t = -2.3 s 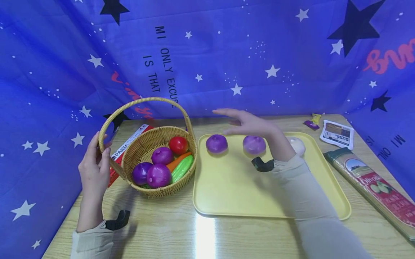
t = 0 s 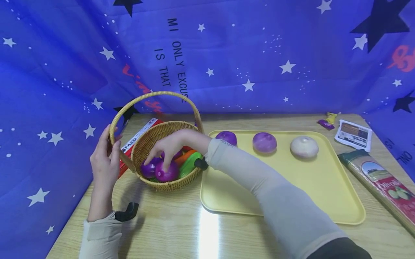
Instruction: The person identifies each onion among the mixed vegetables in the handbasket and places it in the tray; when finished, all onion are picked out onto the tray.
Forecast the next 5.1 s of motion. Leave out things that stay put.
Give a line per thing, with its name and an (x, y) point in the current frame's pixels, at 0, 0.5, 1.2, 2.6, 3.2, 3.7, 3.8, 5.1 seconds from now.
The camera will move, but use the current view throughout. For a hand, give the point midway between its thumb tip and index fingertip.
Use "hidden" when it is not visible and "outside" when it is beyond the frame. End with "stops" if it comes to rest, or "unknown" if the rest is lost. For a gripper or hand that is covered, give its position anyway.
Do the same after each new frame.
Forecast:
magenta-purple onion: (167, 171) (167, 172) (169, 165) (178, 156) (173, 155) (177, 154) (178, 152) (220, 156)
right hand: (163, 167) (172, 175) (173, 166) (185, 151) (179, 157) (183, 156) (184, 154) (224, 157)

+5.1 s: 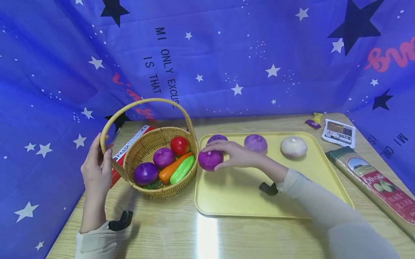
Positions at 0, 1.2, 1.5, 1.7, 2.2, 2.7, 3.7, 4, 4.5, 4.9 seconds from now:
magenta-purple onion: (211, 159) (220, 174) (221, 174) (221, 173) (224, 171) stops
right hand: (215, 160) (225, 173) (226, 174) (227, 174) (228, 169) (237, 157) (235, 135) (217, 135) (179, 141) (157, 137)

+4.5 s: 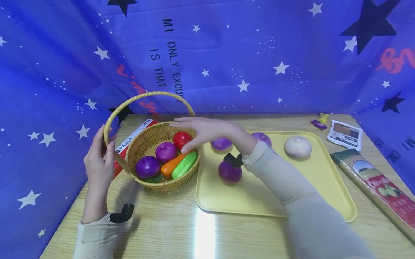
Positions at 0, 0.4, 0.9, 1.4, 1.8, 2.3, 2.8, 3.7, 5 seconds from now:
flat magenta-purple onion: (166, 153) (166, 153) (166, 153) (166, 153) (166, 153) (165, 152) (164, 152) (155, 141) (169, 131)
right hand: (183, 137) (161, 132) (156, 129) (161, 135) (165, 144) (168, 150) (170, 152) (159, 142) (173, 132)

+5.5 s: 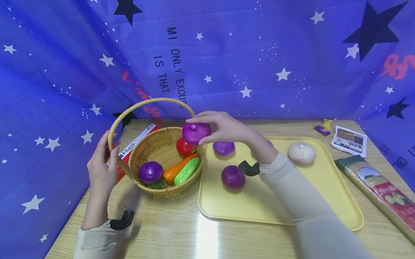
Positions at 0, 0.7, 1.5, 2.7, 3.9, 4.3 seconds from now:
flat magenta-purple onion: (196, 133) (238, 134) (275, 146) (266, 173) (271, 181) (271, 181)
right hand: (200, 134) (243, 133) (278, 145) (270, 172) (282, 163) (286, 156)

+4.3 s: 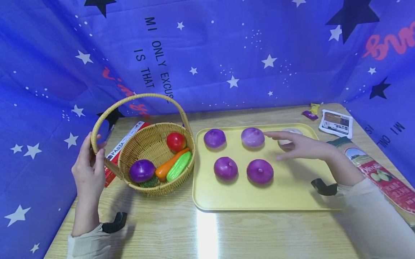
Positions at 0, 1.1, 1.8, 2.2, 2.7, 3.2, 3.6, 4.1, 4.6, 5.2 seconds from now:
dark purple onion: (142, 170) (142, 170) (142, 170) (142, 170) (142, 170) (142, 172) (142, 174) (137, 163) (140, 147) (148, 140)
right hand: (275, 145) (202, 135) (151, 144) (142, 155) (138, 161) (141, 166) (144, 173) (139, 162) (143, 147) (151, 139)

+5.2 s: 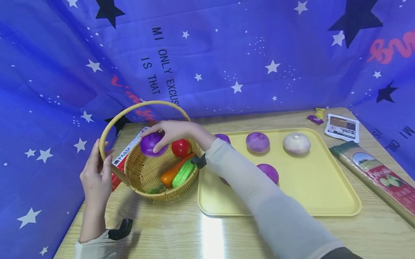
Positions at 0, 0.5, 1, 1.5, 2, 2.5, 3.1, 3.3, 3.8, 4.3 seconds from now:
dark purple onion: (154, 144) (168, 141) (196, 140) (235, 139) (269, 143) (293, 149) (315, 163) (317, 169) (310, 180) (310, 180)
right hand: (156, 144) (170, 141) (197, 139) (237, 138) (269, 142) (294, 148) (315, 162) (317, 168) (311, 176) (310, 178)

